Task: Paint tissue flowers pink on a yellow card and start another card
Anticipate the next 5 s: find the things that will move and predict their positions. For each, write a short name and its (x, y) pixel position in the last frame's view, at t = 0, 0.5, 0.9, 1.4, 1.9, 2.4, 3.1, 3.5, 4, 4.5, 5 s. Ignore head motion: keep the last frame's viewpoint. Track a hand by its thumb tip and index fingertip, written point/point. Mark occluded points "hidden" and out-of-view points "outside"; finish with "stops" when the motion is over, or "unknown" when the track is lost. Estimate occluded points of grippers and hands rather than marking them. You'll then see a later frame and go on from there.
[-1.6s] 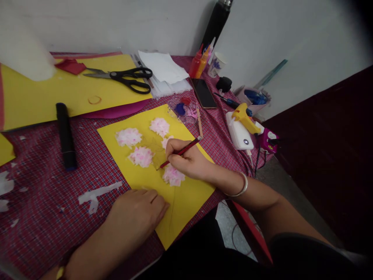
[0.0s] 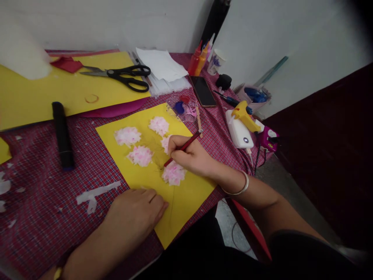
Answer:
red pencil: (182, 150) (183, 149) (215, 146) (203, 148) (200, 148) (203, 146) (203, 149) (202, 149) (202, 151) (199, 152) (197, 153)
right hand: (174, 156)/(177, 158) (176, 153)/(178, 155) (206, 143)/(205, 147) (195, 150)/(196, 151) (193, 150)/(194, 150) (196, 146)/(197, 147) (193, 150)/(196, 152) (194, 149)/(196, 151) (194, 153)/(196, 155) (189, 153)/(191, 155) (188, 153)/(190, 155)

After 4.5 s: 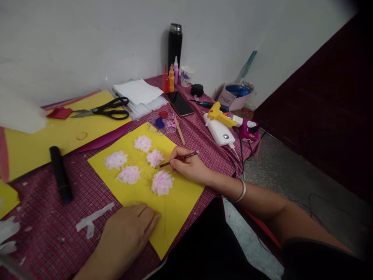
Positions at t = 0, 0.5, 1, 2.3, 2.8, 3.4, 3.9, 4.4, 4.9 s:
red pencil: (179, 159) (178, 160) (178, 160) (182, 160) (181, 160) (198, 171) (196, 183) (198, 185) (195, 190)
left hand: (156, 212)/(151, 222) (156, 212)/(151, 222) (157, 213)/(151, 223) (156, 214)/(151, 224) (155, 216)/(150, 225) (126, 207)/(120, 228) (111, 226)/(116, 236) (130, 210)/(119, 220) (144, 213)/(142, 209)
right hand: (170, 162)/(172, 164) (170, 163)/(172, 164) (170, 162)/(172, 164) (174, 163)/(177, 164) (173, 164)/(175, 165) (193, 169)/(189, 170) (187, 188)/(183, 189) (190, 189)/(187, 185) (188, 195)/(188, 196)

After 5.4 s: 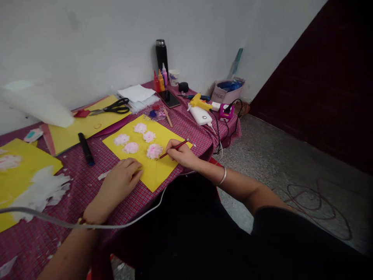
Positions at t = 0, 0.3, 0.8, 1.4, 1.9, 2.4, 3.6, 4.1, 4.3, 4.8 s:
red pencil: (174, 149) (173, 151) (177, 147) (172, 151) (177, 146) (176, 147) (173, 150) (170, 153) (169, 154) (168, 154)
right hand: (169, 152)/(168, 153) (168, 154)/(167, 155) (172, 147)/(173, 150) (168, 154)/(168, 155) (172, 147)/(173, 149) (170, 150)/(171, 151) (166, 152)/(167, 154) (162, 153)/(164, 156) (160, 155)/(162, 159) (159, 156)/(162, 159)

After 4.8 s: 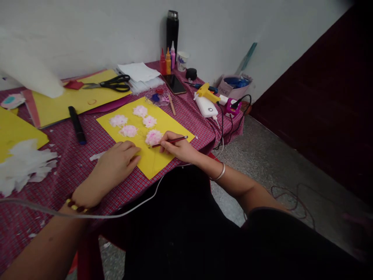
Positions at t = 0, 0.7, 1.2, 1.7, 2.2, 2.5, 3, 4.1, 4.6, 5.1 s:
red pencil: (169, 142) (174, 139) (174, 140) (175, 146) (174, 147) (178, 143) (174, 147) (177, 143) (182, 139) (181, 139)
left hand: (140, 157)/(140, 155) (140, 157)/(141, 155) (140, 157)/(141, 155) (145, 165)/(140, 156) (145, 165)/(141, 155) (145, 165)/(141, 154) (144, 165)/(142, 154) (145, 166)/(142, 153) (143, 161)/(142, 153) (142, 161)/(142, 153)
right hand: (160, 143)/(162, 146) (165, 139)/(167, 143) (164, 140)/(167, 145) (169, 151)/(167, 149) (167, 151)/(167, 152) (172, 145)/(173, 147) (167, 150)/(168, 152) (172, 146)/(171, 148) (175, 141)/(175, 143) (174, 142)/(176, 144)

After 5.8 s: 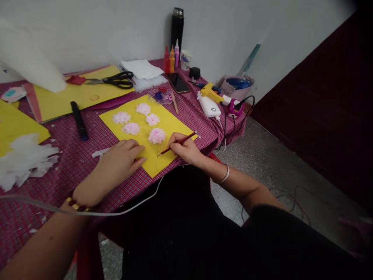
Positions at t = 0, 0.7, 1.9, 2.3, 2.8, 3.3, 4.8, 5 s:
red pencil: (178, 145) (174, 144) (178, 142) (177, 144) (178, 144) (190, 125) (144, 79) (151, 93)
yellow card with five pink tissue flowers: (148, 132) (148, 132) (148, 132) (148, 132) (148, 132) (148, 132) (79, 96) (93, 112)
right hand: (171, 147)/(171, 148) (165, 146)/(166, 148) (170, 145)/(171, 147) (169, 147)/(170, 149) (169, 147)/(169, 149) (184, 126)/(183, 128) (126, 87)/(126, 87) (132, 94)/(130, 92)

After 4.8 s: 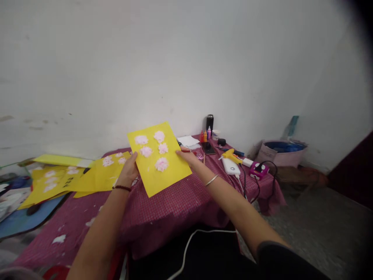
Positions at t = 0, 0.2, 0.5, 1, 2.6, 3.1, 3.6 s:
red pencil: (184, 151) (187, 156) (189, 158) (191, 161) (178, 165) (177, 165) (187, 164)
yellow card with five pink tissue flowers: (158, 156) (159, 163) (164, 168) (165, 175) (169, 187) stops
left hand: (139, 154)/(144, 153) (150, 164)/(153, 162) (153, 167)/(158, 169) (148, 173)/(150, 177) (153, 222)/(156, 223) (151, 215)/(155, 215) unknown
right hand: (175, 154)/(175, 154) (177, 156)/(177, 155) (180, 160)/(180, 161) (180, 161)/(182, 166) (174, 165)/(176, 167) (174, 166)/(175, 167) (184, 163)/(185, 168)

